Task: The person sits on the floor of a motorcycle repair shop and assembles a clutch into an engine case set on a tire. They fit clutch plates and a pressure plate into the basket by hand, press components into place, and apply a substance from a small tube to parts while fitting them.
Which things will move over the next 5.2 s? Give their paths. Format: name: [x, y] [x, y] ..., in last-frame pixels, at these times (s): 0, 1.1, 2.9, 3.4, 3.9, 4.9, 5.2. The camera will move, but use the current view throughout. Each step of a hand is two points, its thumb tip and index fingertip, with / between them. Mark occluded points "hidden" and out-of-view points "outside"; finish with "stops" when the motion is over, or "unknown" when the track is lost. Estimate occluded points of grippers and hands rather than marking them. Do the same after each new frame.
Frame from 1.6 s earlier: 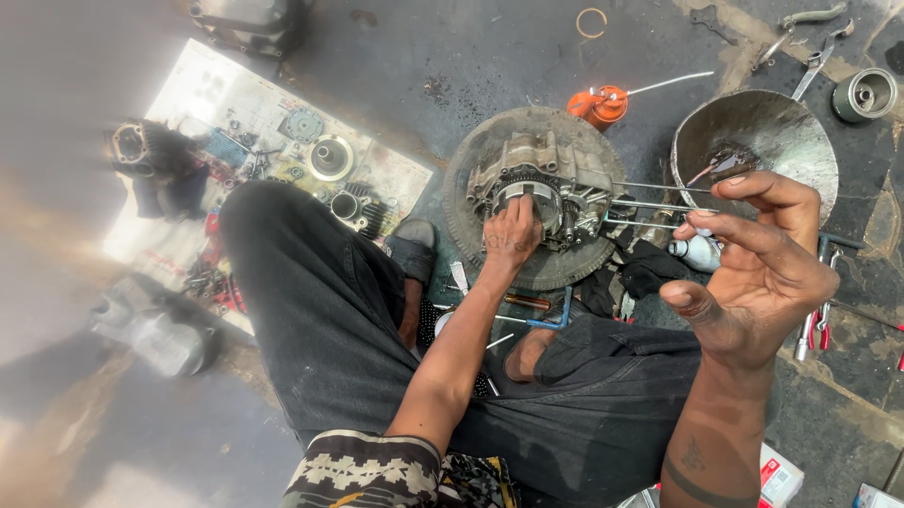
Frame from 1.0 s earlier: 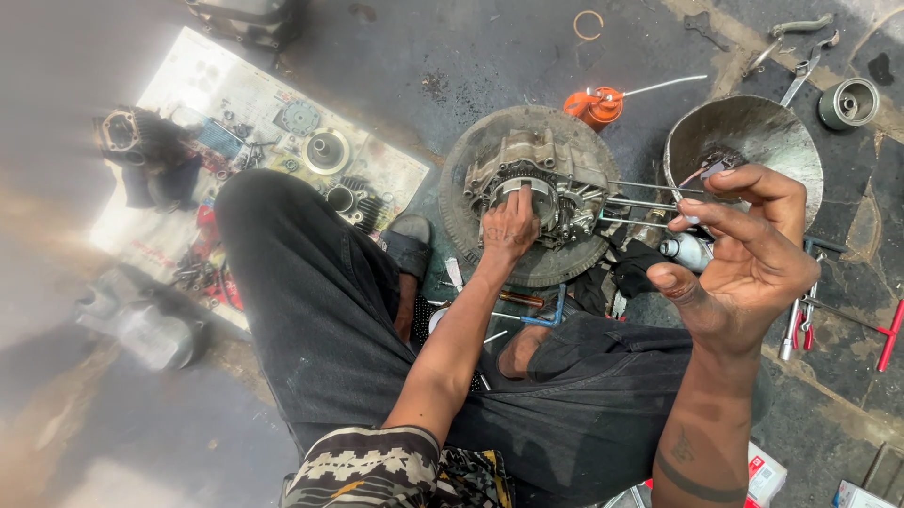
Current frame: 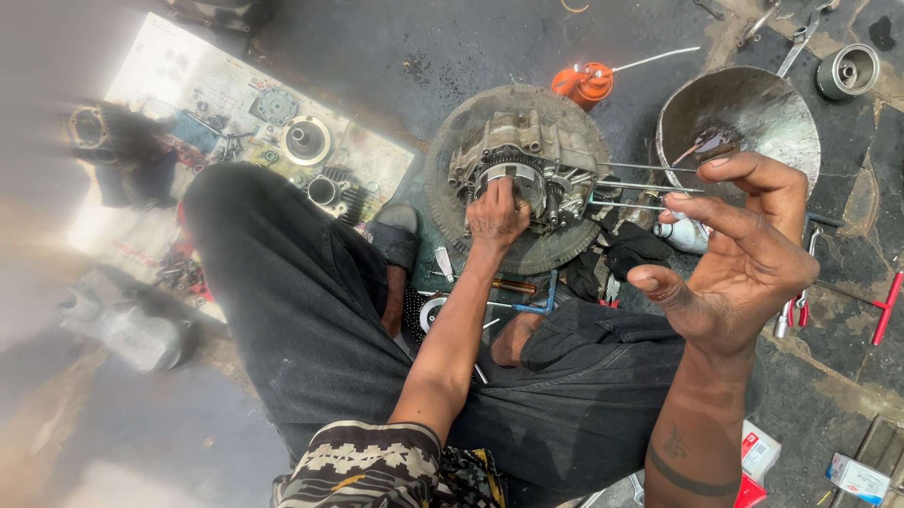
small dark metal washer: hidden hidden hidden hidden [323, 104] [526, 198] [522, 197]
left hand: [514, 200]/[507, 183] [478, 187]/[453, 170] [242, 190]/[242, 169] [234, 178]/[239, 174] [306, 116]/[306, 91] [537, 205]/[513, 191] [530, 204]/[514, 192]
right hand: [631, 277]/[667, 200] [578, 250]/[618, 183] unknown

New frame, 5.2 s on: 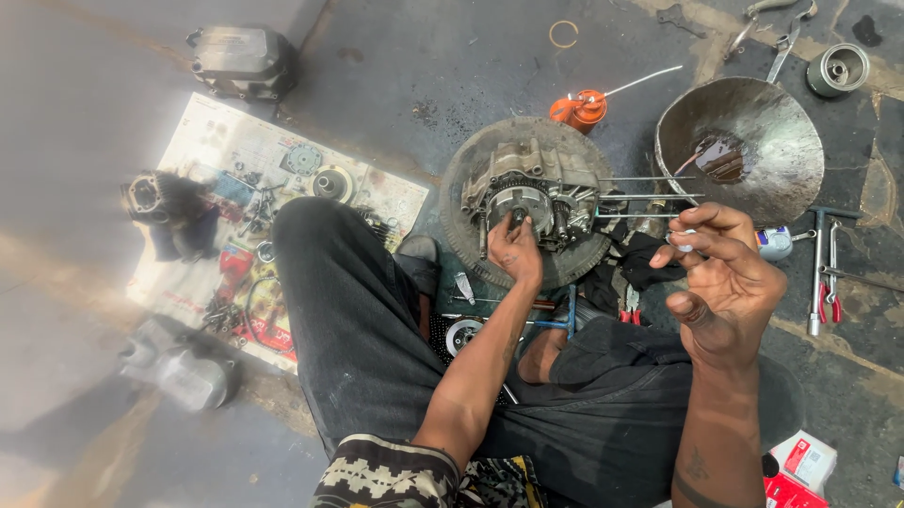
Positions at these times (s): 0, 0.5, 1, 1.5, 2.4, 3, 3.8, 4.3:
small dark metal washer: [518, 216] [517, 215] [503, 259] hidden hidden [527, 238] [513, 237] [530, 226]
left hand: [526, 221]/[510, 212] [525, 216]/[511, 206] [510, 254]/[500, 251] [522, 245]/[511, 235] [500, 229]/[499, 226] [520, 236]/[530, 235] [511, 250]/[514, 220] [518, 232]/[530, 192]
right hand: [677, 299]/[678, 242] [659, 309]/[665, 245] [659, 294]/[668, 236] [615, 273]/[624, 210] [607, 265]/[613, 211] [557, 233]/[568, 194] [514, 245]/[537, 211] [531, 279]/[560, 214]

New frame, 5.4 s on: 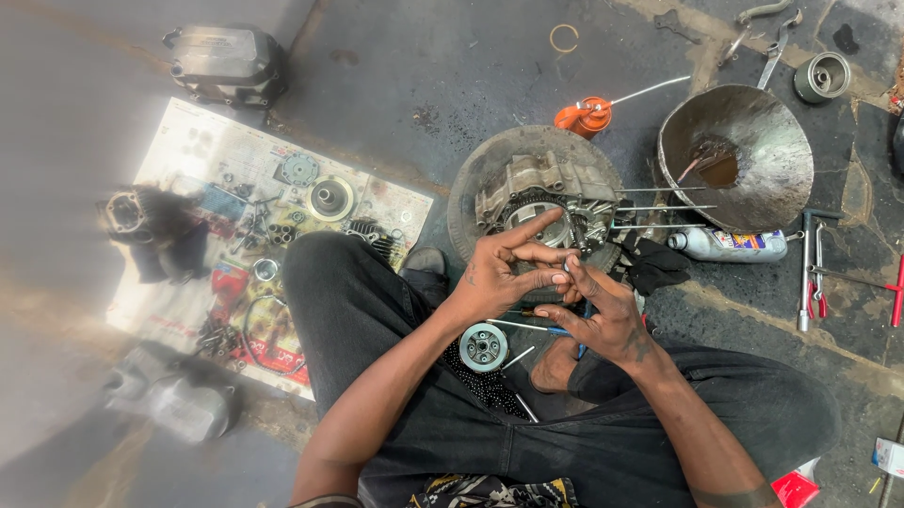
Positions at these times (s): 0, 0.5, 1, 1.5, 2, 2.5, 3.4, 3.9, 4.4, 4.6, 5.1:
small dark metal washer: [568, 264] [562, 266] [533, 244] [529, 228] [521, 217] stops
left hand: [558, 278]/[569, 242] [556, 278]/[557, 217] [533, 242]/[523, 219] [529, 224]/[526, 233] [520, 208]/[520, 217] [515, 213]/[518, 214] [524, 214]/[523, 220] [522, 229]/[526, 228] [541, 256]/[532, 242] [516, 242]/[535, 237] [497, 230]/[527, 244]
right hand: [541, 322]/[570, 260] [551, 308]/[560, 263] [603, 277]/[605, 238] [621, 275]/[644, 211] [624, 279]/[652, 207] [622, 284]/[643, 214] [611, 288]/[623, 226] [611, 292]/[619, 228] [554, 276]/[553, 235] [522, 260]/[519, 219] [526, 257]/[525, 206]

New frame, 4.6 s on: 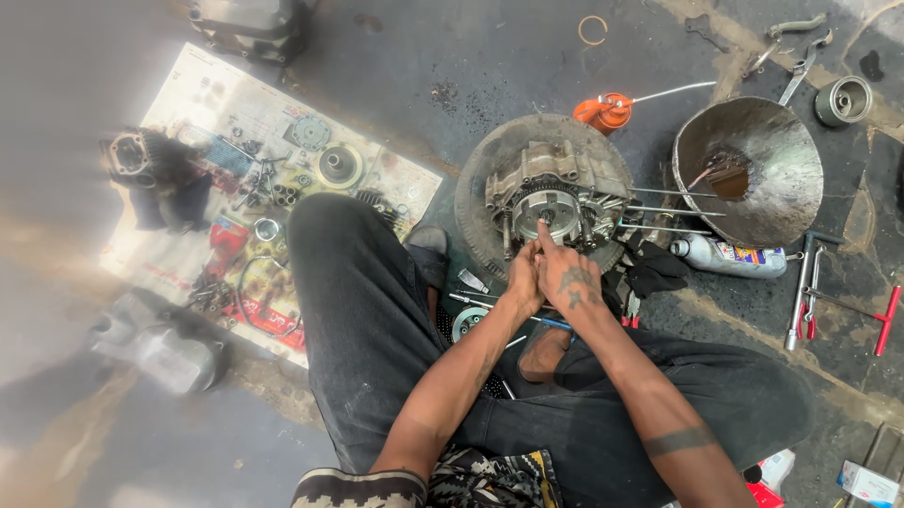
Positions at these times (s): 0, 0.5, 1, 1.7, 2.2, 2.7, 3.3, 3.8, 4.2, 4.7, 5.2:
small thin metal washer: hidden hidden hidden hidden hidden hidden hidden hidden [592, 164] [629, 252] [614, 253]
left hand: [532, 241]/[551, 239] [515, 227]/[543, 245] [510, 225]/[536, 242] [510, 229]/[526, 244] [414, 164]/[413, 159] [374, 166]/[375, 168] [374, 174]/[375, 176] [400, 122]/[397, 140] [586, 159]/[587, 173] [615, 245]/[624, 258] [600, 245]/[609, 257]
right hand: [539, 261]/[542, 219] [541, 258]/[547, 207] [531, 257]/[547, 209] [546, 261]/[545, 237] [554, 248]/[570, 224] [564, 246]/[587, 222] [568, 250]/[591, 224] [578, 254]/[595, 225] [646, 271]/[672, 230] [618, 297]/[640, 255] [596, 290]/[615, 250]

